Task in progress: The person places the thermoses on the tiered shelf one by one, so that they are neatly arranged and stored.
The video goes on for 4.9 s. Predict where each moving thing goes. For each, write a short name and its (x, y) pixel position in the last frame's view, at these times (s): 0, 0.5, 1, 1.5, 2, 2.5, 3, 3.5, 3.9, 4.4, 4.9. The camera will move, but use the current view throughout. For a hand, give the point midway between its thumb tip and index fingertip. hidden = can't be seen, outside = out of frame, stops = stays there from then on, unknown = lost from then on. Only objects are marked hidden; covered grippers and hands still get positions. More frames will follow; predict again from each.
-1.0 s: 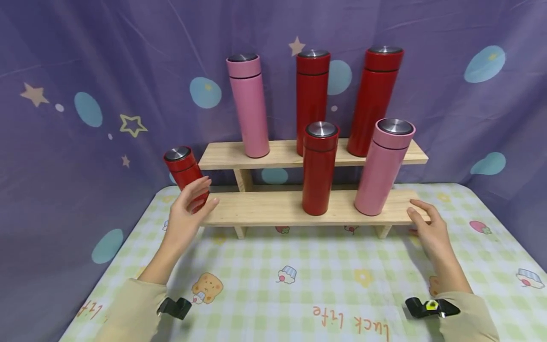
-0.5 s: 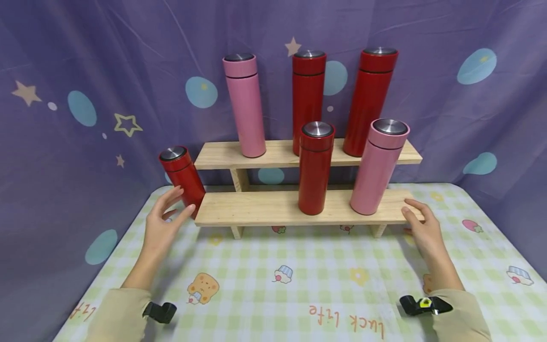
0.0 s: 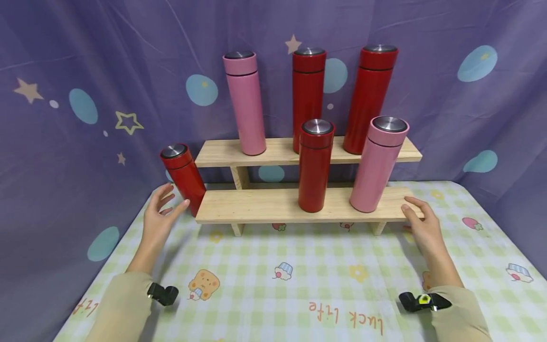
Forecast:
red thermos with steel lid: (184, 177) (184, 177) (183, 176) (184, 177) (183, 177) (169, 169) (165, 164) (176, 161) (192, 162) (217, 166) (235, 166)
left hand: (173, 191) (173, 185) (181, 183) (182, 183) (181, 181) (169, 172) (164, 167) (176, 166) (192, 167) (214, 170) (231, 167)

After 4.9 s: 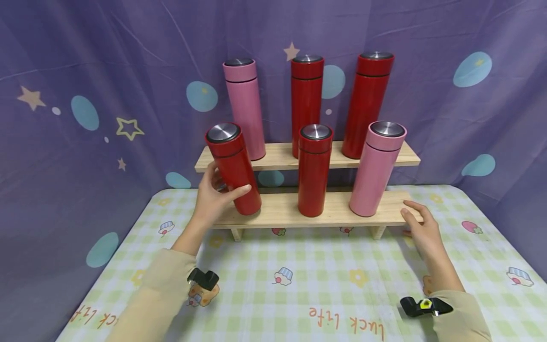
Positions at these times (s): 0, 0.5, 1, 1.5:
red thermos with steel lid: (235, 170) (251, 171) (258, 172) hidden
left hand: (230, 171) (245, 172) (252, 172) unknown

